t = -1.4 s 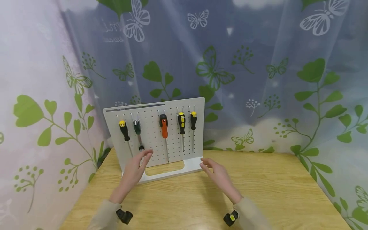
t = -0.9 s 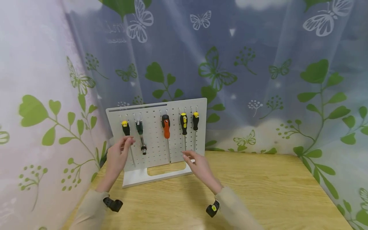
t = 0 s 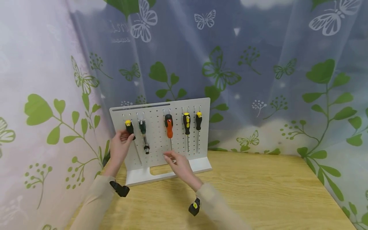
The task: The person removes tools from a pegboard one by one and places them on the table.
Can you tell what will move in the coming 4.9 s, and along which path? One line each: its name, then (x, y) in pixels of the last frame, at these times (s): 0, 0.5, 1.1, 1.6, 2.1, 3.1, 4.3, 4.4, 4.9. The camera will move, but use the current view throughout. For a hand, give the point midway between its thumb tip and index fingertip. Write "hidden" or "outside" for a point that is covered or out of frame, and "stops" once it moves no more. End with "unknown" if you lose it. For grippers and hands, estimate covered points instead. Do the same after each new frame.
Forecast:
long black screwdriver with yellow cap: (133, 139) (132, 139) (133, 141) (133, 142) (132, 144) (142, 147) (169, 162) (171, 164) (181, 171)
left hand: (134, 132) (134, 133) (135, 133) (134, 131) (133, 132) (143, 135) (171, 149) (173, 150) (182, 157)
right hand: (165, 153) (154, 156) (143, 159) (142, 159) (140, 163) (148, 168) (170, 176) (172, 177) (181, 184)

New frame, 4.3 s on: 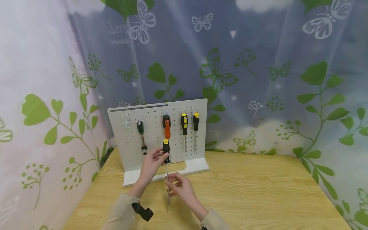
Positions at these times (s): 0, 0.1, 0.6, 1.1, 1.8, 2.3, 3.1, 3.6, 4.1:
long black screwdriver with yellow cap: (167, 162) (169, 164) (180, 171) (187, 179) (191, 190) (191, 192) (192, 193) (191, 194) (190, 196)
left hand: (168, 149) (171, 150) (180, 158) (187, 167) (190, 179) stops
right hand: (168, 176) (169, 177) (178, 184) (185, 192) (189, 202) (189, 204) (189, 204) (190, 203) (192, 198)

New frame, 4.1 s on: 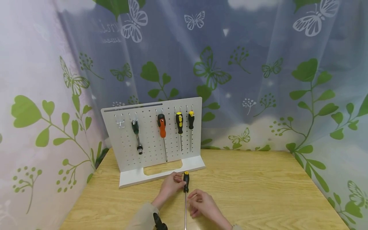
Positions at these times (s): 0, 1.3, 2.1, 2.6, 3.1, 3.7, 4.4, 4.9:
green-handled ratchet wrench: (137, 137) (137, 137) (137, 137) (139, 137) (139, 139) (139, 140) (138, 141) (141, 144)
left hand: (184, 176) (145, 142) (136, 132) (139, 132) (139, 133) (139, 134) (138, 135) (141, 137)
right hand: (188, 196) (171, 170) (157, 156) (152, 152) (150, 145) (146, 148) (145, 150) (148, 152)

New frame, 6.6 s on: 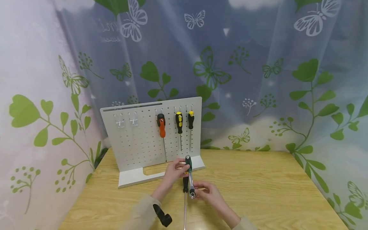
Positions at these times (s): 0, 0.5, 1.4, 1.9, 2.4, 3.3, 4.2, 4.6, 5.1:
green-handled ratchet wrench: (190, 176) (199, 186) (201, 188) (201, 191) stops
left hand: (189, 161) (197, 169) (199, 173) (201, 178) (200, 182) (199, 182) (197, 172) (187, 159) (169, 139)
right hand: (192, 184) (200, 193) (203, 195) (203, 195) (203, 196) (203, 194) (204, 184) (204, 172) (198, 161)

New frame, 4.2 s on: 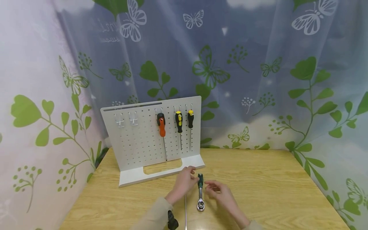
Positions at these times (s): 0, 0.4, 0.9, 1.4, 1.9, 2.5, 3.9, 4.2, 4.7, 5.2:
orange and black screwdriver: (163, 135) (163, 135) (163, 135) (163, 135) (164, 136) (167, 140) (170, 143) (175, 146) (189, 153) (203, 164)
left hand: (197, 170) (187, 158) (169, 138) (161, 128) (163, 127) (165, 128) (168, 130) (173, 132) (186, 139) (199, 149)
right hand: (204, 182) (204, 171) (198, 160) (189, 151) (180, 146) (172, 148) (173, 155) (178, 158) (192, 167) (204, 176)

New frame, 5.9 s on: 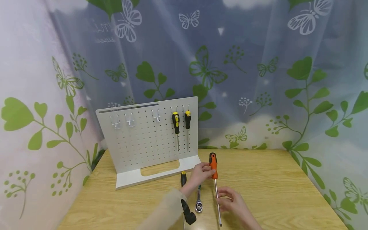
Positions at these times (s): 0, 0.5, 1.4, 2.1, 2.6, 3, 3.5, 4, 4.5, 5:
orange and black screwdriver: (215, 180) (216, 189) (217, 194) stops
left hand: (212, 165) (214, 179) (214, 185) (214, 185) (214, 185) (210, 167) (200, 154) (182, 136) (172, 126) (176, 124)
right hand: (215, 190) (216, 201) (217, 207) (217, 208) (217, 206) (224, 194) (219, 179) (208, 167) (198, 156) (192, 147)

